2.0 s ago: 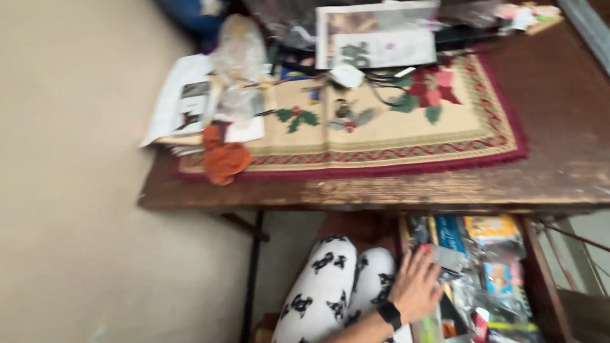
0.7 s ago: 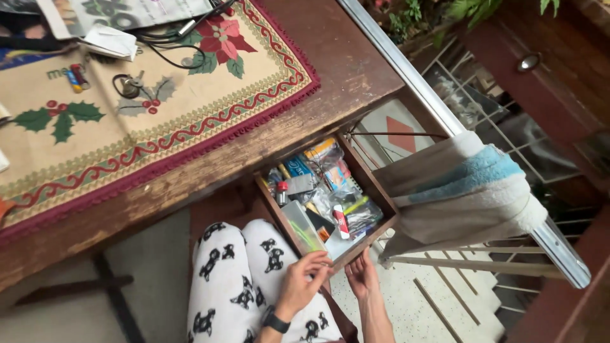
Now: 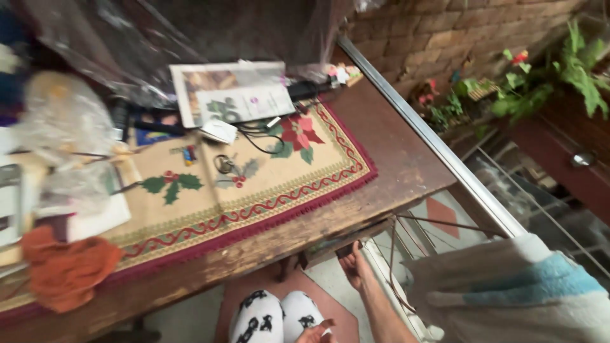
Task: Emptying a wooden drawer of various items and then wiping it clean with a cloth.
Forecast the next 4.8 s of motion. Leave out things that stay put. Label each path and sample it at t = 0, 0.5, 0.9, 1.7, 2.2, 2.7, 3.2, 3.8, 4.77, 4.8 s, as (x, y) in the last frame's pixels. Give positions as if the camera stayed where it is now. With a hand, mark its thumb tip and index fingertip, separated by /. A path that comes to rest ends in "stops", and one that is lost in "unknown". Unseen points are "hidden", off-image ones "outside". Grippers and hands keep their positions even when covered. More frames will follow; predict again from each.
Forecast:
wooden drawer of stationery: (345, 244) (346, 240) (339, 233) hidden hidden hidden hidden hidden hidden hidden
wooden drawer with stained bottom: hidden hidden hidden hidden (360, 284) (356, 282) (359, 294) (359, 294) (364, 305) (365, 305)
left hand: (318, 325)/(336, 319) (328, 321)/(345, 313) (323, 320)/(344, 314) (313, 318)/(331, 310) (317, 315)/(336, 310) (320, 320)/(338, 313) (309, 321)/(333, 305) outside outside outside
right hand: (357, 241)/(344, 246) (352, 235)/(345, 238) (347, 232)/(344, 243) (342, 254)/(337, 251) (382, 319)/(368, 317) (390, 341)/(377, 341) outside outside outside outside

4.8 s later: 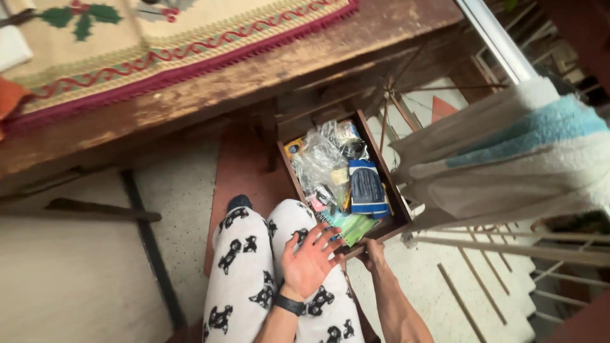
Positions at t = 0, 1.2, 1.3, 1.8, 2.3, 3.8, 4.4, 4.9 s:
wooden drawer with stained bottom: (343, 184) (341, 170) stops
stack of notebooks with blue gloves: (360, 200) (360, 200) (360, 200) (360, 200) (360, 200) (354, 215) (356, 213) (357, 219)
clear plastic bag with black cable: (319, 158) (319, 158) (314, 156) (333, 189) (337, 179) (338, 204) (340, 195) (337, 201)
left hand: (298, 233)/(327, 225) (305, 233)/(334, 225) (304, 232)/(332, 224) (307, 228)/(334, 221) (354, 183)/(340, 177) (331, 203)/(318, 190) (341, 196)/(323, 181) (338, 196)/(328, 177)
right hand: (360, 242)/(361, 237) (308, 173)/(337, 138) (310, 175)/(325, 134) (344, 210)/(351, 190) (377, 191)/(383, 195) (350, 200)/(363, 197) (351, 205)/(359, 207) (358, 217)/(372, 209)

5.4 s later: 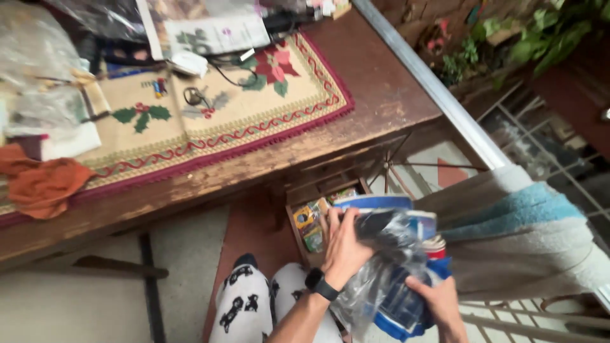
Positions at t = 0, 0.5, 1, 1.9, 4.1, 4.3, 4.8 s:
stack of notebooks with blue gloves: (398, 272) (342, 95) (303, 116) stops
clear plastic bag with black cable: (379, 252) (325, 83) (311, 93) (293, 108) hidden hidden hidden
plastic bag of colorful card packs: (310, 224) (310, 224) (310, 224) (321, 223) (201, 124) stops
bundle of cables and green packet: (343, 195) (343, 195) (343, 195) (349, 211) (254, 112) stops
orange cloth: (43, 183) (43, 183) hidden hidden (220, 192) (316, 235) (353, 235)
left hand: (373, 244)/(360, 216) (341, 90)/(328, 48) (337, 147)/(337, 119) (320, 248)/(319, 204) (214, 211)/(205, 220) (322, 255)/(324, 247) (306, 229)/(289, 228)
right hand: (408, 279)/(417, 261) (382, 55)/(382, 56) (430, 123)/(437, 125) (340, 199)/(361, 208) unknown

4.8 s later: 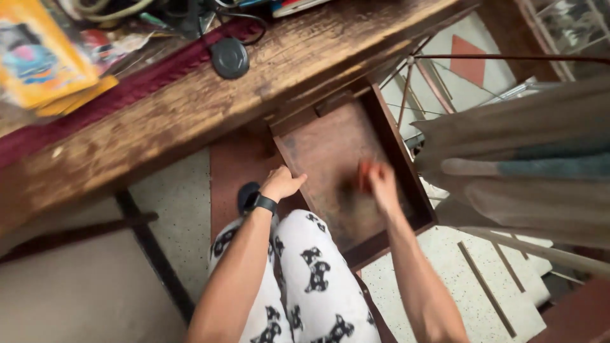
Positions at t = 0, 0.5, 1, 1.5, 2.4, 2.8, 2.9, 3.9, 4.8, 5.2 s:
orange cloth: (367, 175) (334, 130) (347, 130) (362, 117) (344, 231) (339, 184) (352, 163) (330, 141) (398, 219) (375, 217)
left hand: (308, 176)/(285, 172) (295, 171)/(281, 163) (294, 161)/(282, 162) (293, 160)/(279, 160) (293, 160)/(278, 160) (292, 160)/(278, 160) (292, 161)/(277, 160) (290, 164)/(274, 164) (291, 160)/(276, 159) (290, 161)/(277, 163)
right hand: (366, 165)/(370, 175) (331, 123)/(335, 121) (340, 122)/(342, 122) (355, 124)/(354, 120) (333, 243)/(336, 240) (343, 192)/(337, 185) (349, 164)/(350, 161) (330, 151)/(324, 144) (390, 232)/(392, 217) (369, 218)/(364, 220)

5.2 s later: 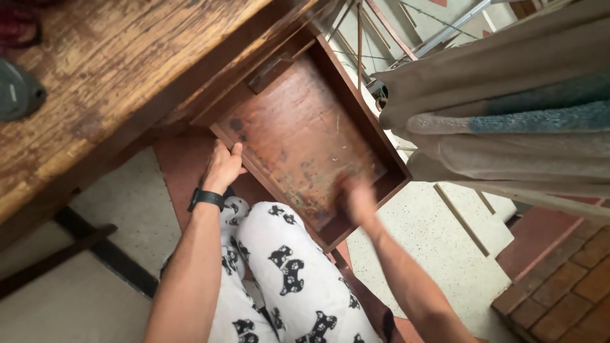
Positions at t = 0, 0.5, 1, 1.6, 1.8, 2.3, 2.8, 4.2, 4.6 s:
wooden drawer with stained bottom: (307, 141) (307, 141) (307, 141) (307, 141) (307, 141) (307, 141) (307, 141) (325, 175) (345, 195)
orange cloth: (345, 186) (362, 157) (321, 136) (227, 145) (281, 209) (373, 205) (374, 136) (346, 77) (359, 92)
left hand: (238, 143)/(226, 147) (236, 143)/(221, 145) (241, 142)/(224, 142) (205, 137)/(219, 143) (230, 131)/(218, 139) (250, 150)/(217, 142) (253, 150)/(241, 153) (257, 140)/(263, 144) (262, 154)/(266, 155)
right hand: (339, 187)/(334, 190) (352, 154)/(344, 151) (318, 153)/(313, 142) (223, 165)/(221, 158) (274, 217)/(274, 214) (370, 216)/(366, 217) (380, 133)/(380, 130) (336, 79)/(344, 73) (347, 94)/(354, 85)

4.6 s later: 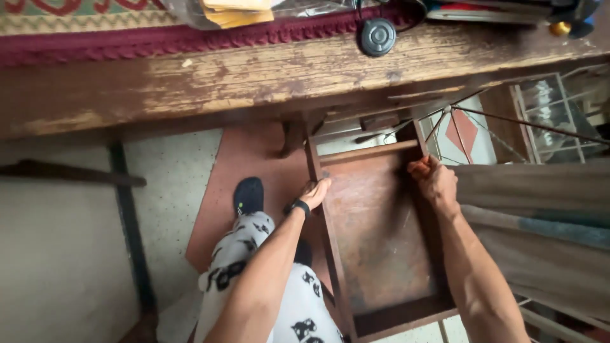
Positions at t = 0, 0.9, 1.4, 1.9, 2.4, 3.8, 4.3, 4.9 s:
wooden drawer with stained bottom: (386, 238) (424, 252) outside outside outside outside outside outside
orange cloth: (419, 168) (509, 180) (308, 341) outside outside (396, 305) (377, 341) outside
left hand: (333, 174)/(324, 180) (362, 234)/(323, 202) outside outside outside outside outside outside
right hand: (410, 164)/(416, 161) (494, 176)/(512, 182) (326, 334)/(297, 307) outside outside (393, 326)/(383, 303) outside outside

